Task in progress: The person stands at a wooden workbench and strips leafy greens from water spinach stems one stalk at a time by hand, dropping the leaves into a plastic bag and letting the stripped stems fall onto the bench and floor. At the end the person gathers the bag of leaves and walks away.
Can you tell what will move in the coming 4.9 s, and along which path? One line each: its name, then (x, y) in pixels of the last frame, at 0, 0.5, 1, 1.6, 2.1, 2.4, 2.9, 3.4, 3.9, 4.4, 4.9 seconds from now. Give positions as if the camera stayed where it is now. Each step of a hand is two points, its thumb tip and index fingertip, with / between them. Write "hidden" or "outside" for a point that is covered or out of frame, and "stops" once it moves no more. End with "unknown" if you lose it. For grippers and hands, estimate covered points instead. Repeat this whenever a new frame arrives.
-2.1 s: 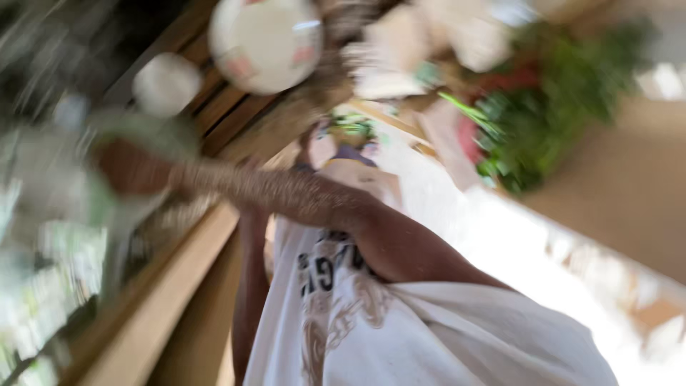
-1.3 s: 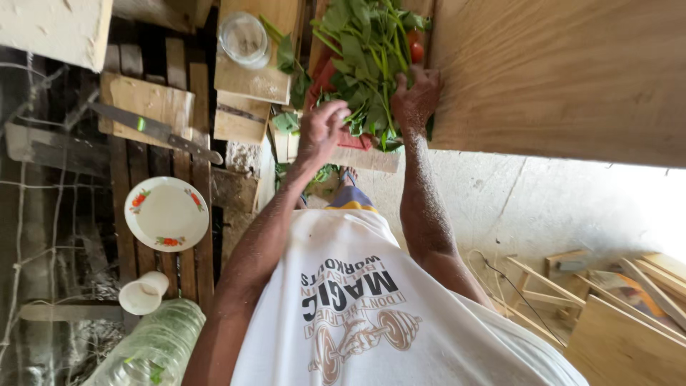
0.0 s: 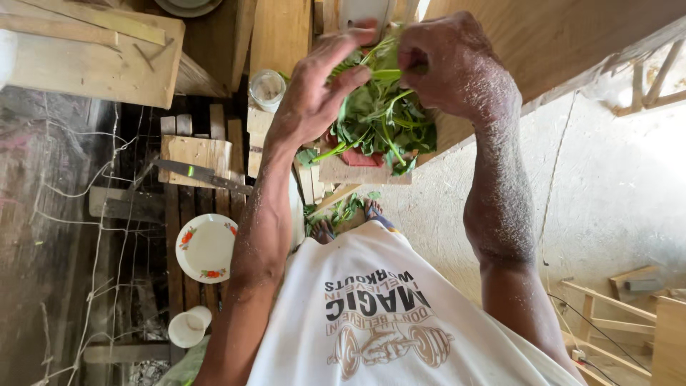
water spinach stalk: (381, 77) (352, 70) (312, 74) (294, 88) (288, 111) (278, 128) (270, 135) (270, 139) (255, 130) (257, 111) (260, 129)
left hand: (373, 79)/(381, 45) (352, 48)/(356, 38) (307, 58)/(305, 40) (284, 58)/(278, 41) (280, 85)/(287, 68) (260, 93)/(272, 72) (239, 94)/(242, 73) (234, 96)/(234, 71) (219, 97)/(212, 70) (250, 106)/(249, 75) (248, 124)/(244, 109)
right hand: (407, 67)/(407, 59) (383, 43)/(380, 28) (364, 94)/(355, 96) (335, 123)/(331, 127) (320, 130)/(314, 122) (323, 134)/(310, 127) (327, 143)/(323, 151) (355, 141)/(349, 134) (334, 148)/(329, 156) (297, 149)/(294, 144) (323, 130)/(318, 139)

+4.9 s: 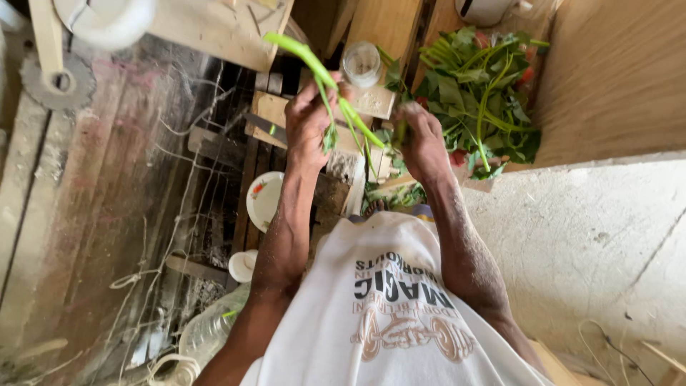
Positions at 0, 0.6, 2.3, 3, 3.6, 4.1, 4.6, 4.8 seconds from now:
water spinach stalk: (343, 102) (337, 128) (244, 317) hidden hidden hidden hidden hidden
water spinach stalk: hidden hidden hidden hidden hidden (455, 147) (430, 107) (415, 130)
left hand: (333, 95)/(333, 79) (338, 132)/(339, 119) (389, 236)/(392, 238) (373, 234)/(377, 232) (397, 162)/(399, 148) (455, 146)/(469, 123) (438, 118)/(433, 102) (420, 117)/(419, 105)
right hand: (407, 113)/(399, 122) (367, 142)/(365, 152) (230, 307)/(234, 302) (417, 101)/(409, 102) (453, 147)/(467, 146) (469, 135)/(466, 125) (423, 146)/(433, 135) (423, 155)/(427, 146)

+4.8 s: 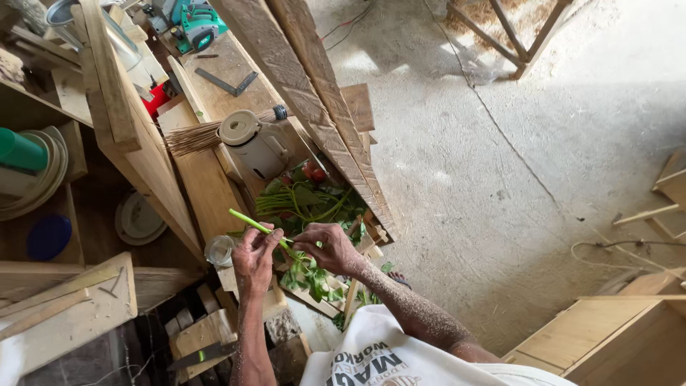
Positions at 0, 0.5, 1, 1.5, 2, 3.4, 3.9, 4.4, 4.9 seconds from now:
water spinach stalk: (281, 240) (276, 244) (252, 246) (236, 250) (239, 244) hidden hidden hidden hidden
left hand: (278, 232)/(274, 227) (263, 233)/(261, 229) (220, 239)/(217, 233) (203, 245)/(197, 244) (231, 237)/(219, 240) (184, 200)/(187, 207) (205, 197)/(202, 208) (215, 224)/(213, 222) (223, 222)/(216, 217)
right hand: (296, 247)/(294, 241) (331, 214)/(328, 218) (302, 251)/(299, 244) (303, 249)/(302, 254) (279, 257)/(275, 252) (329, 194)/(321, 193) (277, 222)/(272, 218) (300, 211)/(295, 216) (271, 232)/(268, 232)

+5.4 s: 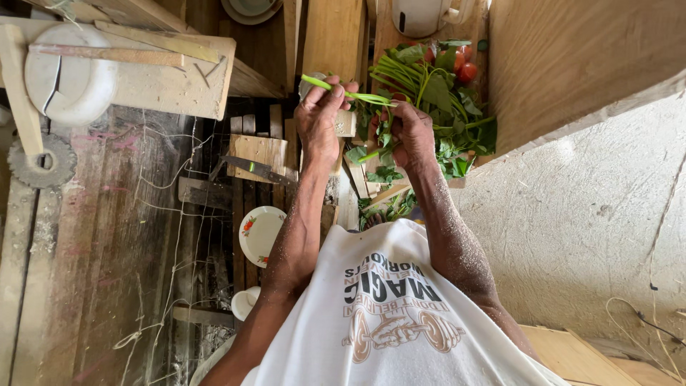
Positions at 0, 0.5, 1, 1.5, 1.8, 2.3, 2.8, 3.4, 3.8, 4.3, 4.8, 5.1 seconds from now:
water spinach stalk: (354, 95) (355, 110) (365, 123) (376, 151) (364, 208) (270, 340) hidden hidden hidden hidden hidden hidden
water spinach stalk: hidden hidden hidden hidden hidden hidden (449, 94) (455, 81) (482, 49) (464, 78) (392, 112) (398, 103)
left hand: (339, 88)/(338, 77) (350, 101)/(350, 86) (351, 109)/(352, 103) (360, 172)/(363, 166) (334, 203)/(328, 203) (342, 253)/(335, 253) (393, 235)/(379, 219) (401, 171)/(405, 167) (458, 94)/(454, 84) (397, 81)/(389, 74) (385, 95)/(371, 83) (402, 101)/(400, 100)
right hand: (394, 109)/(388, 110) (380, 114)/(376, 114) (389, 116)/(380, 123) (363, 172)/(358, 171) (345, 198)/(347, 204) (239, 343)/(245, 343) (272, 258)/(264, 258) (441, 90)/(448, 89) (483, 46)/(484, 43) (520, 15)/(515, 17) (411, 132)/(413, 120) (423, 129)/(423, 124)

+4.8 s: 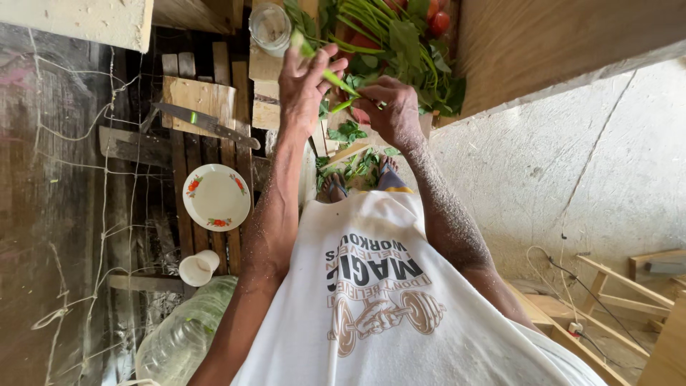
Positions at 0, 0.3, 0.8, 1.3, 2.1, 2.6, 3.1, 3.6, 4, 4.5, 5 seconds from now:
water spinach stalk: (334, 78) (340, 69) (326, 68) (318, 55) (324, 39) (320, 73) (340, 92) hidden hidden hidden hidden
water spinach stalk: hidden hidden hidden hidden hidden hidden hidden hidden hidden (314, 43) (289, 62)
left hand: (326, 59)/(312, 41) (344, 67)/(343, 64) (315, 39)/(315, 36) (309, 33)/(305, 31) (334, 50)/(326, 41) (314, 64)/(317, 62) (354, 96)/(351, 89) (371, 94)/(370, 71) (359, 39)/(369, 23) (298, 15)/outside (244, 14)/outside
right hand: (353, 102)/(356, 89) (364, 101)/(365, 94) (393, 86)/(382, 89) (365, 93)/(363, 93) (342, 76)/(342, 69) (384, 84)/(374, 89) (356, 106)/(355, 104) (413, 94)/(402, 97) (415, 100)/(406, 103) (358, 66)/(356, 47) (329, 91)/(329, 84)

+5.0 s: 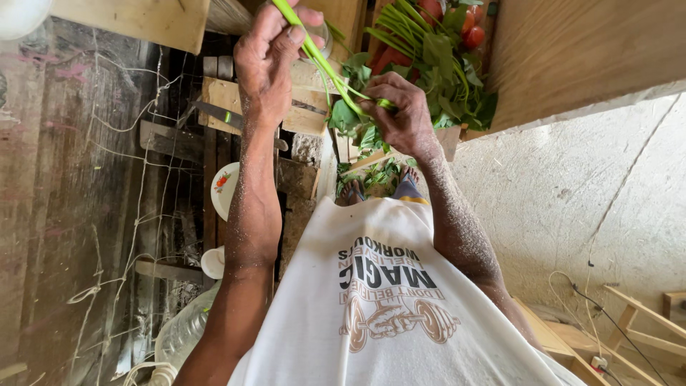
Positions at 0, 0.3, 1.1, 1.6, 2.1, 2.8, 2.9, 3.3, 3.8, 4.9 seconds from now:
water spinach stalk: (330, 73) (313, 76) (293, 63) (283, 61) (297, 71) (309, 84) (298, 75) (308, 74) (319, 88) (259, 203)
left hand: (293, 27)/outside (269, 29)/(272, 11) (239, 23)/outside (212, 16)/outside (242, 22)/outside (258, 53)/(248, 32) (253, 53)/(240, 32) (287, 55)/(275, 31) (308, 80)/(299, 65) (264, 200)/(260, 196)
right hand: (365, 102)/(366, 95) (385, 95)/(381, 94) (360, 96)/(364, 94) (377, 107)/(367, 107) (371, 102)/(367, 85) (391, 93)/(384, 97) (403, 88)/(394, 91) (345, 104)/(343, 93) (368, 95)/(360, 100) (284, 159)/(283, 158)

